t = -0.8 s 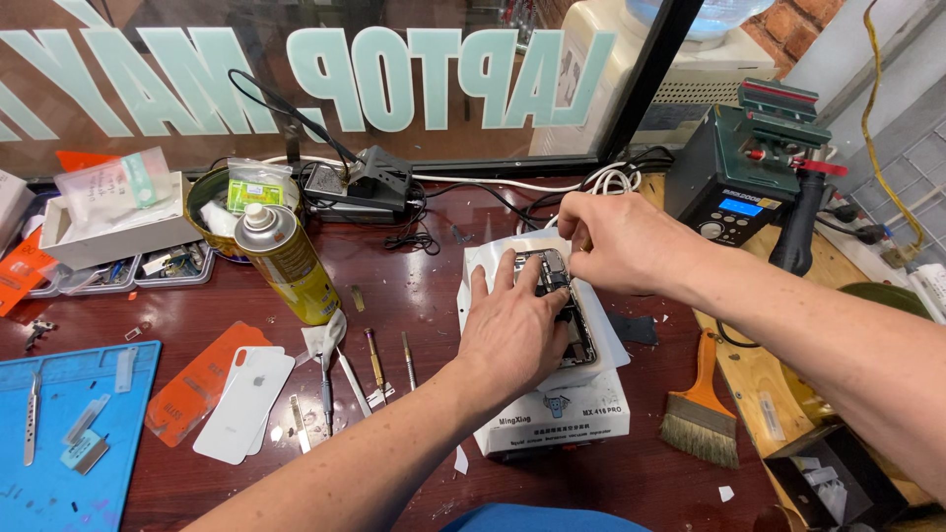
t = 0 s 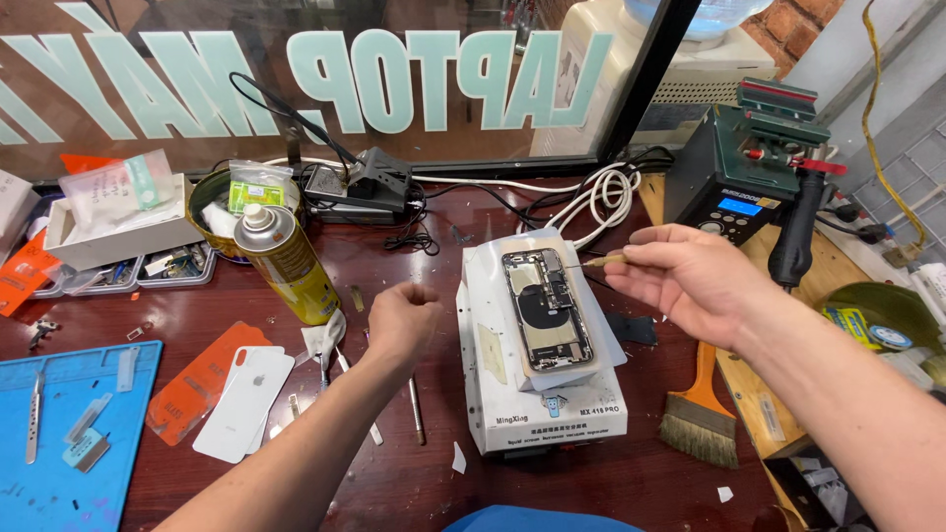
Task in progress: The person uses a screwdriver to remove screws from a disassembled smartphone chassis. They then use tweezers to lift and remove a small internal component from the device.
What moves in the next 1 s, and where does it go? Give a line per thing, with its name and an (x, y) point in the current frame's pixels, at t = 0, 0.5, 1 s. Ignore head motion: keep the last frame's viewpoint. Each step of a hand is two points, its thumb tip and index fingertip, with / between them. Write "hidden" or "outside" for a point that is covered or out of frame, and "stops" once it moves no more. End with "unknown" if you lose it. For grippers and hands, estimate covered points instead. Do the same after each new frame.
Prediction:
gold-handled precision screwdriver: (610, 260) (622, 276) (646, 246)
left hand: (437, 303)/(436, 297) (479, 304)/(479, 302) (467, 271)/(459, 263)
right hand: (632, 243)/(627, 238) (640, 265)/(640, 264) (654, 232)/(673, 205)

